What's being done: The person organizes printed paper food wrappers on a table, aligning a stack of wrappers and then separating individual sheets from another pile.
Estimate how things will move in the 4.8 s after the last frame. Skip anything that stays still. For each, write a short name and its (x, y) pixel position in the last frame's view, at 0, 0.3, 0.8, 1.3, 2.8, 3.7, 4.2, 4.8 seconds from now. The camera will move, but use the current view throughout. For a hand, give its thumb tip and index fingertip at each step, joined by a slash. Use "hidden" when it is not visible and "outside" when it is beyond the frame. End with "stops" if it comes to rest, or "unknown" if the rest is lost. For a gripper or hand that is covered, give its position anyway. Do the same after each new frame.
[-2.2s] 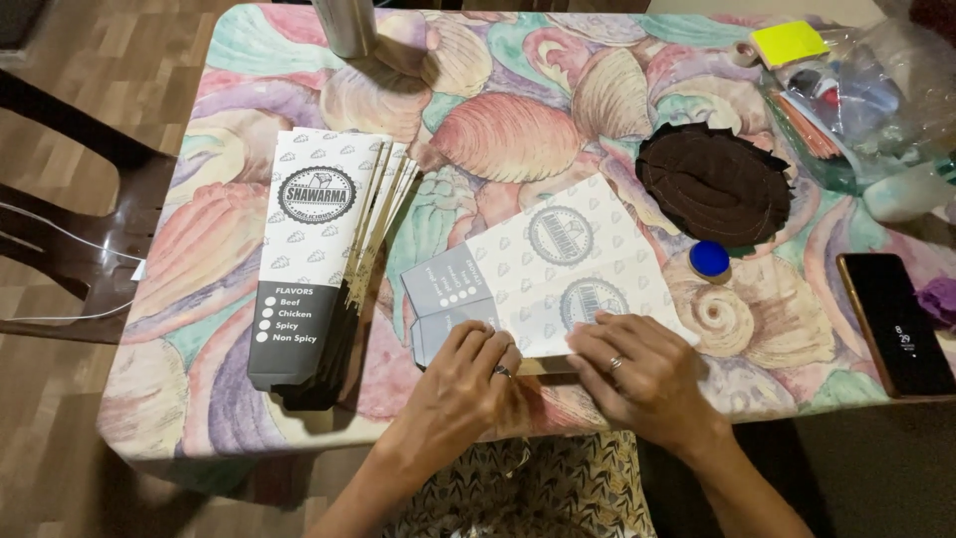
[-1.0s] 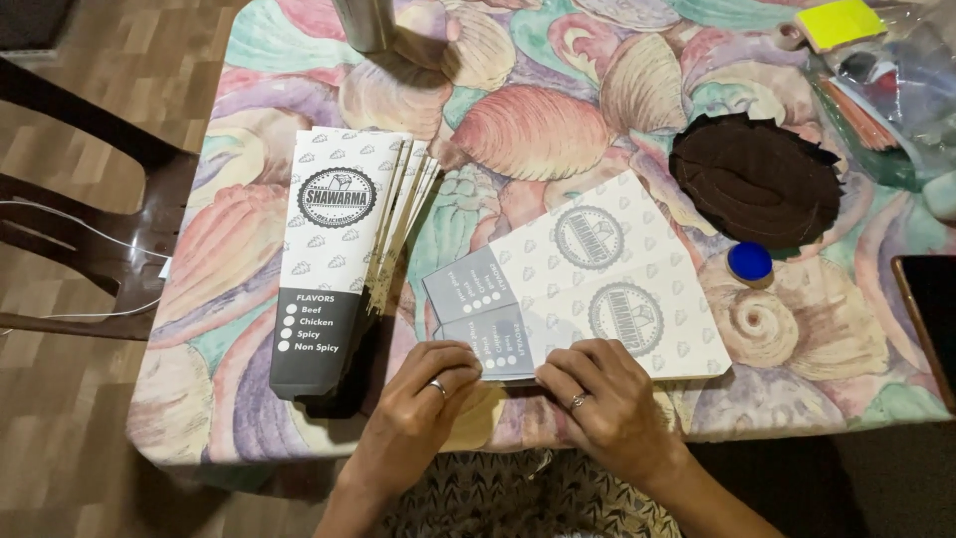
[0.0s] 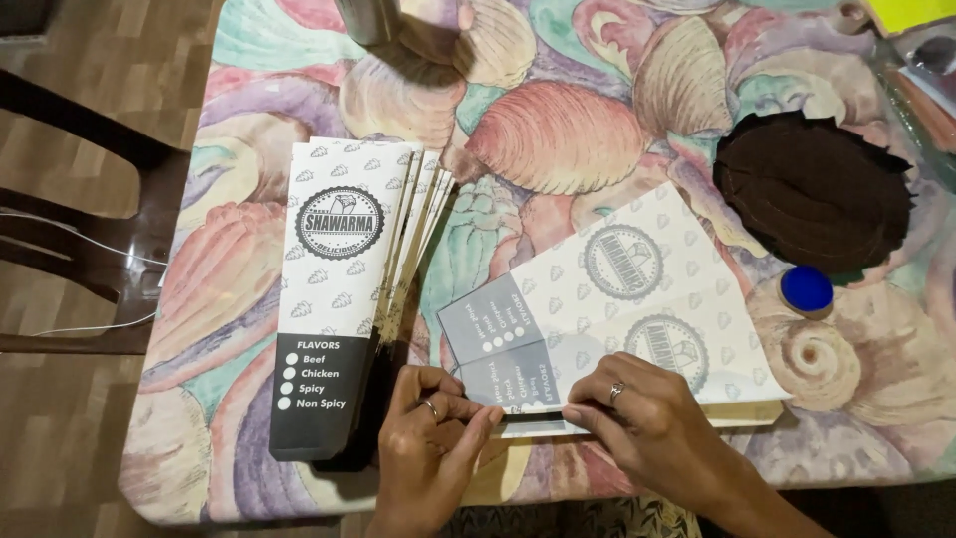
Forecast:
blue bottle cap: (807, 290) (807, 290) (807, 290) (807, 290) (807, 290) (807, 290) (811, 274) (754, 419)
left hand: (495, 407)/(481, 413) (485, 408)/(474, 414) (547, 473)/(538, 431) (578, 465)/(580, 414) (624, 507)/(623, 396) (615, 512)/(613, 401) (610, 511)/(612, 399) (604, 517)/(610, 407)
right hand: (565, 409)/(575, 405) (564, 407)/(574, 404) (609, 415)/(624, 414) (614, 408)/(629, 405) (709, 407)/(719, 399) (737, 391)/(757, 380) (785, 283)/(811, 280) (744, 444)/(741, 415)

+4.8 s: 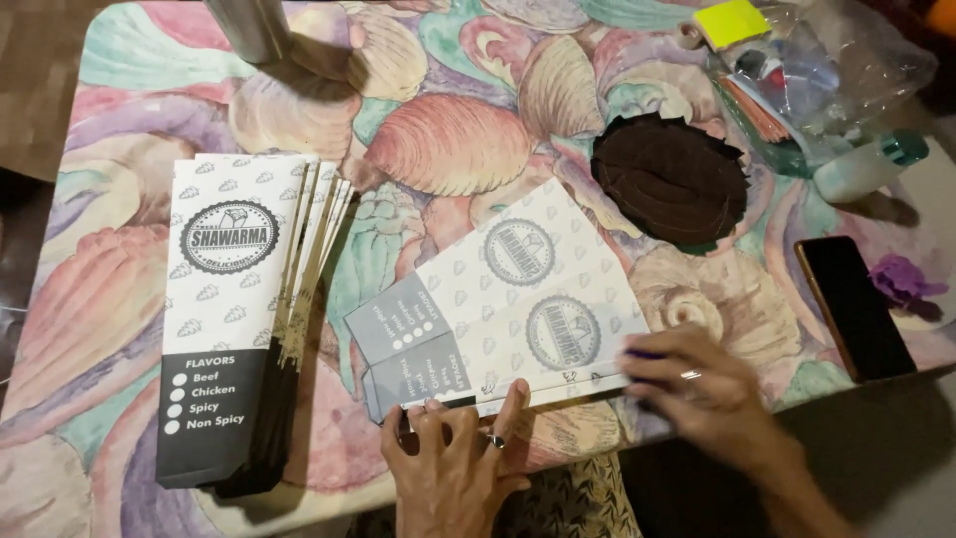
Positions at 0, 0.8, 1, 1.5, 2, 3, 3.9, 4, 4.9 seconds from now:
blue bottle cap: (639, 374) (542, 394) (607, 380) (529, 395) (493, 393) (391, 406) (388, 405) (354, 417) (336, 418)
left hand: (530, 491)/(517, 382) (531, 487)/(514, 382) (533, 485)/(515, 381) (532, 465)/(458, 405) (523, 463)/(461, 392) (421, 420)/(388, 396) (426, 411)/(405, 386) (394, 421)/(367, 392) (430, 423)/(423, 423)
right hand: (630, 395)/(623, 369) (533, 415)/(526, 375) (596, 405)/(593, 371) (517, 421)/(504, 374) (491, 412)/(468, 366) (539, 410)/(534, 387) (540, 408)/(537, 394) (539, 411)/(539, 393) (530, 402)/(531, 390)

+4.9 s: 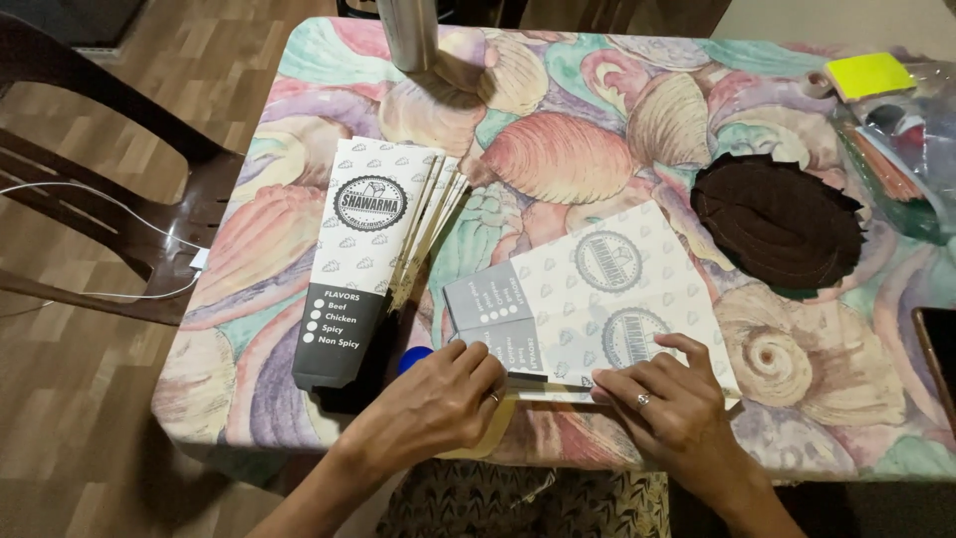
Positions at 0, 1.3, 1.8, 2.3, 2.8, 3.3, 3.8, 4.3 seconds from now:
printed shawarma paper wrapper: (590, 314) (592, 301) (570, 313) (580, 321) (590, 321) stops
left hand: (498, 389)/(492, 388) (590, 411)/(552, 350) (579, 406)/(545, 350) (544, 390)/(539, 375) (502, 372)/(501, 362) (508, 370)/(511, 341) (521, 364)/(516, 360) (527, 357)/(541, 340)
right hand: (593, 389)/(597, 377) (583, 230)/(582, 222) (601, 279)/(593, 270) (576, 360)/(568, 350) (618, 380)/(608, 363) (700, 396)/(694, 377) (697, 389)/(701, 377) (715, 408)/(709, 389)

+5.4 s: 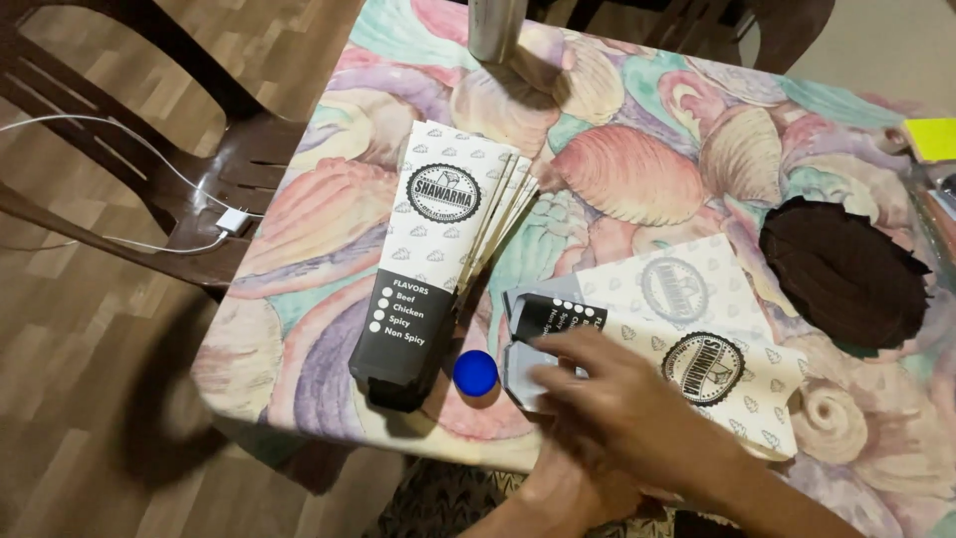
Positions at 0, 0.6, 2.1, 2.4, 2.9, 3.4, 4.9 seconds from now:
blue bottle cap: (475, 372) (627, 343) (753, 344) (667, 319) (655, 319) (782, 431) (855, 371)
printed shawarma paper wrapper: (660, 356) (628, 356) (641, 359) (642, 356) (645, 360) (651, 352) (657, 358)
left hand: (671, 514)/(656, 419) (658, 456)/(657, 423) (654, 521)/(663, 398) (661, 508)/(670, 391) (649, 513)/(668, 388) (656, 515)/(672, 386) (623, 437)/(630, 397)
right hand: (568, 407)/(546, 378) (642, 370)/(617, 340) (748, 377)/(736, 345) (673, 340)/(653, 321) (664, 353)/(629, 325) (757, 464)/(757, 425) (825, 376)/(833, 347)

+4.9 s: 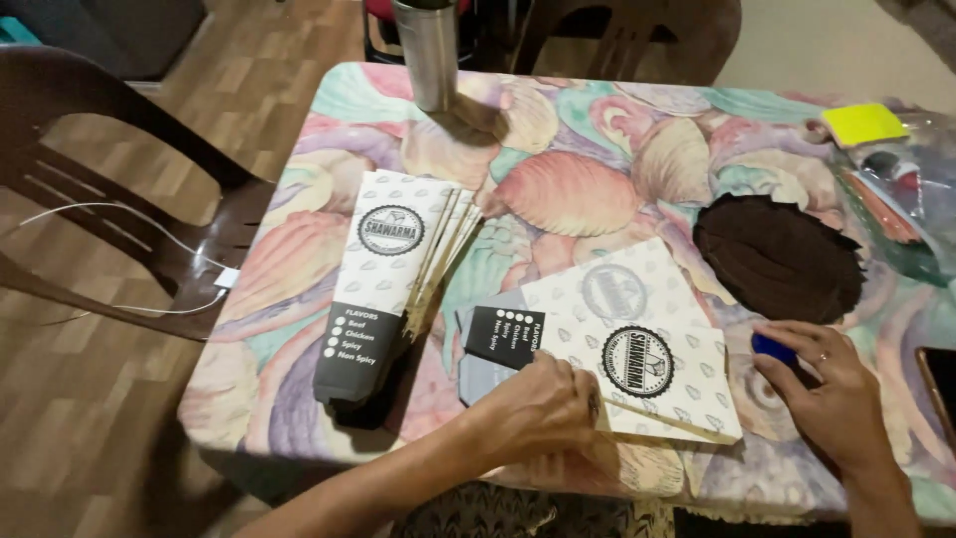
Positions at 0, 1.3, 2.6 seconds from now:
printed shawarma paper wrapper: (597, 359) (381, 265) (371, 282)
printed shawarma paper wrapper: (597, 302) (597, 302) (587, 345)
left hand: (577, 437)/(582, 399) (404, 327)/(360, 304) (528, 439)/(536, 410)
right hand: (759, 358)/(761, 329) (744, 382)/(751, 351) (626, 441)/(626, 420)

